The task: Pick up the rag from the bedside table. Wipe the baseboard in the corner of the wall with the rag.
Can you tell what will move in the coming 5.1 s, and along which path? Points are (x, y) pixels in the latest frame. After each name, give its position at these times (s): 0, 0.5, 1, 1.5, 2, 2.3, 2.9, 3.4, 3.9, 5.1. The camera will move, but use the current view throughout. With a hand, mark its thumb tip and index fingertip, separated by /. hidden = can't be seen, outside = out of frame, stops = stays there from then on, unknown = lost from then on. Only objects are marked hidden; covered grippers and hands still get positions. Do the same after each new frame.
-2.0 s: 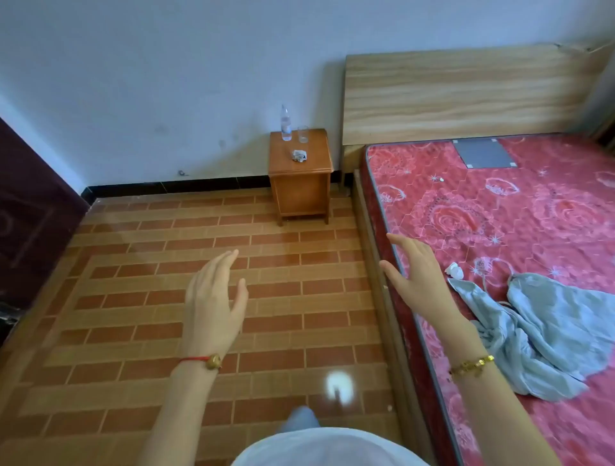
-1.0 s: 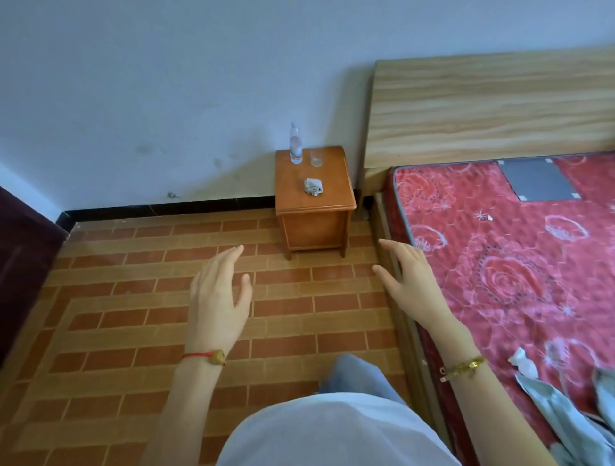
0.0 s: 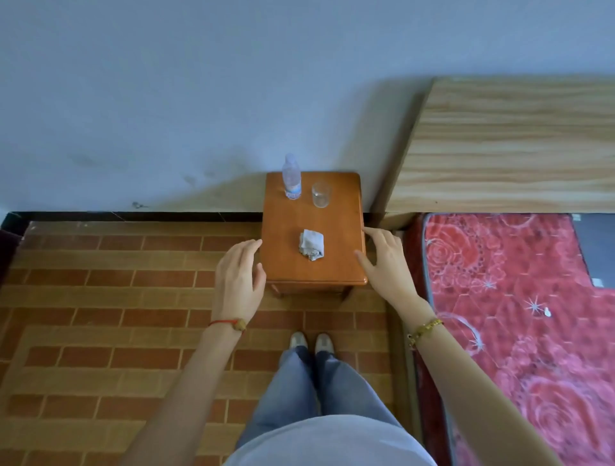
small grey rag: (311, 244) (311, 244) (306, 242) (302, 225) (266, 220) (211, 257) outside outside outside outside
left hand: (255, 266)/(257, 244) (271, 250)/(269, 238) (276, 261)/(272, 248) (260, 258)/(260, 245) (203, 286)/(206, 270) (153, 352)/(150, 334) outside outside outside unknown
right hand: (359, 250)/(366, 228) (316, 240)/(321, 223) (304, 251)/(308, 236) (305, 234)/(303, 220) (275, 232)/(264, 211) (222, 270)/(207, 248) outside outside outside outside

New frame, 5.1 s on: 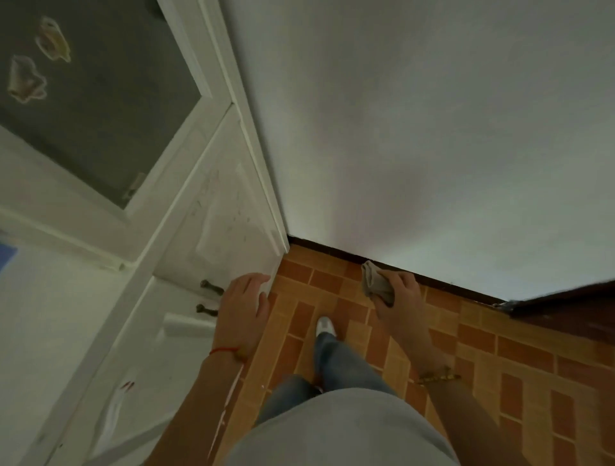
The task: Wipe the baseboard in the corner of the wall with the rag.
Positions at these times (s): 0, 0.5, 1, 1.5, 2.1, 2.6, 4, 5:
small grey rag: (377, 282) (339, 234) (315, 260) (307, 256) (303, 257) (307, 257) (309, 255) (315, 253)
left hand: (263, 292)/(268, 279) (283, 240)/(285, 238) (289, 272)/(293, 265) stops
right hand: (374, 296)/(378, 275) (338, 243)/(340, 229) (315, 264)/(316, 254) (306, 261)/(309, 254) (304, 259)/(305, 254) (307, 257)/(313, 255) (310, 259)/(312, 253) (314, 255)/(318, 251)

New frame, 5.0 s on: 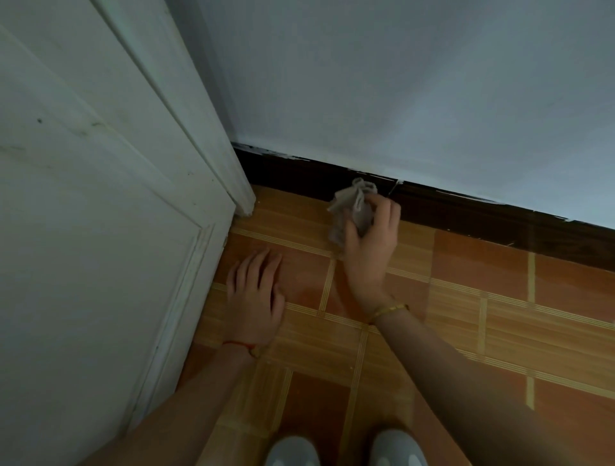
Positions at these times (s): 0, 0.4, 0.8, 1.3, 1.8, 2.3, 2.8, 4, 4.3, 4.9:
small grey rag: (351, 209) (356, 204) (304, 196) (276, 186) (310, 186) (413, 216) (373, 227) (360, 232) (457, 250) (422, 244)
left hand: (275, 284)/(276, 255) (275, 284)/(276, 254) (275, 285)/(275, 255) (277, 285)/(273, 257) (276, 285)/(276, 255) (274, 284)/(276, 255) (274, 285)/(276, 256) (304, 277)/(298, 251) (336, 275)/(332, 247) (337, 274)/(333, 246)
right hand: (347, 214)/(363, 199) (357, 196)/(377, 196) (305, 191)/(324, 185) (275, 185)/(293, 182) (310, 178)/(332, 177) (415, 206)/(435, 204) (378, 240)/(383, 219) (365, 241)/(364, 225) (467, 260)/(471, 245) (428, 259)/(431, 241)

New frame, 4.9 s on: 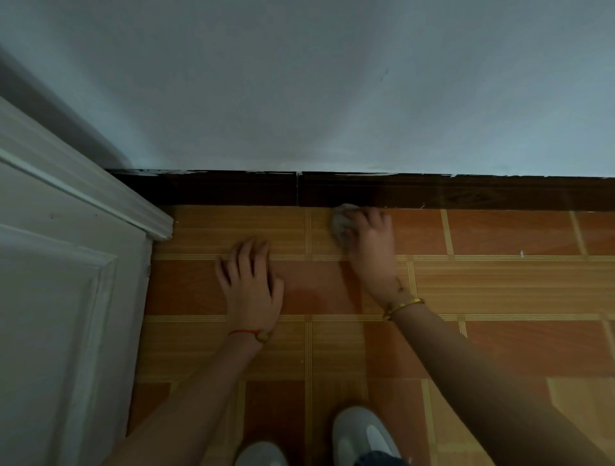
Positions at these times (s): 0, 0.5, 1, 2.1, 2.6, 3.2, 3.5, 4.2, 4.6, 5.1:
small grey rag: (345, 224) (324, 225) (335, 200) (362, 194) (315, 198) (306, 203) (399, 198) (440, 192) (399, 199) (376, 206)
left hand: (272, 272)/(262, 246) (272, 272)/(262, 246) (271, 273)/(262, 245) (272, 271)/(262, 245) (272, 273)/(262, 244) (272, 273)/(262, 244) (271, 273)/(263, 246) (320, 266)/(315, 240) stops
right hand: (352, 236)/(352, 219) (333, 236)/(328, 219) (341, 200)/(358, 188) (369, 195)/(386, 188) (323, 203)/(337, 191) (312, 208)/(322, 196) (407, 198)/(426, 192) (446, 195)/(467, 187) (406, 205)/(420, 191) (384, 208)/(395, 195)

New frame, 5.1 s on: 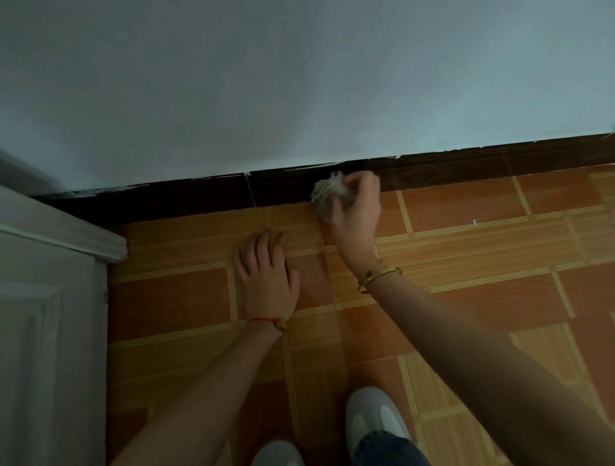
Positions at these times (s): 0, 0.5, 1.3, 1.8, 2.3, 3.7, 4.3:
small grey rag: (332, 195) (330, 213) (349, 215) (392, 205) (422, 200) (396, 202) (398, 184)
left hand: (287, 263)/(278, 237) (287, 263)/(279, 237) (289, 263)/(278, 240) (312, 257)/(301, 234) (322, 259)/(311, 239) (349, 250)/(336, 226) (348, 250)/(336, 224)
right hand: (340, 196)/(348, 182) (337, 214)/(339, 196) (358, 218)/(356, 202) (401, 211)/(400, 195) (432, 204)/(433, 188) (403, 206)/(405, 193) (405, 187)/(419, 172)

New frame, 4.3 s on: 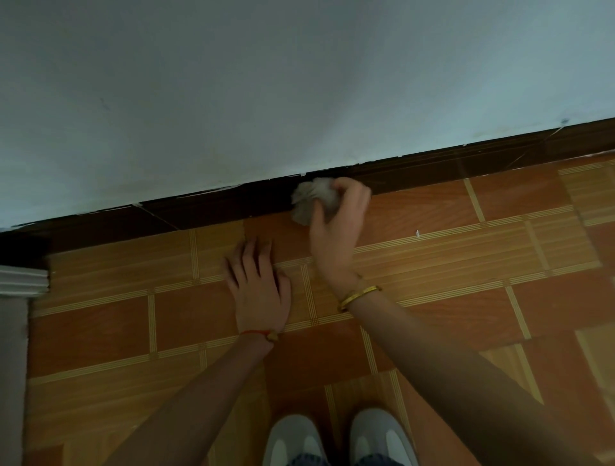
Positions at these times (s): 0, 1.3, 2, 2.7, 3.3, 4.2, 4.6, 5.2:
small grey rag: (314, 200) (324, 208) (322, 204) (387, 183) (350, 209) (368, 210) (412, 204) (412, 204)
left hand: (277, 270)/(265, 243) (277, 269)/(264, 243) (277, 270)/(265, 244) (276, 270)/(265, 243) (277, 270)/(265, 244) (316, 257)/(307, 231) stops
right hand: (323, 203)/(335, 186) (331, 213)/(340, 196) (327, 208)/(335, 192) (399, 183)/(414, 167) (359, 215)/(358, 193) (384, 218)/(381, 199) (429, 209)/(424, 191) (429, 212)/(422, 191)

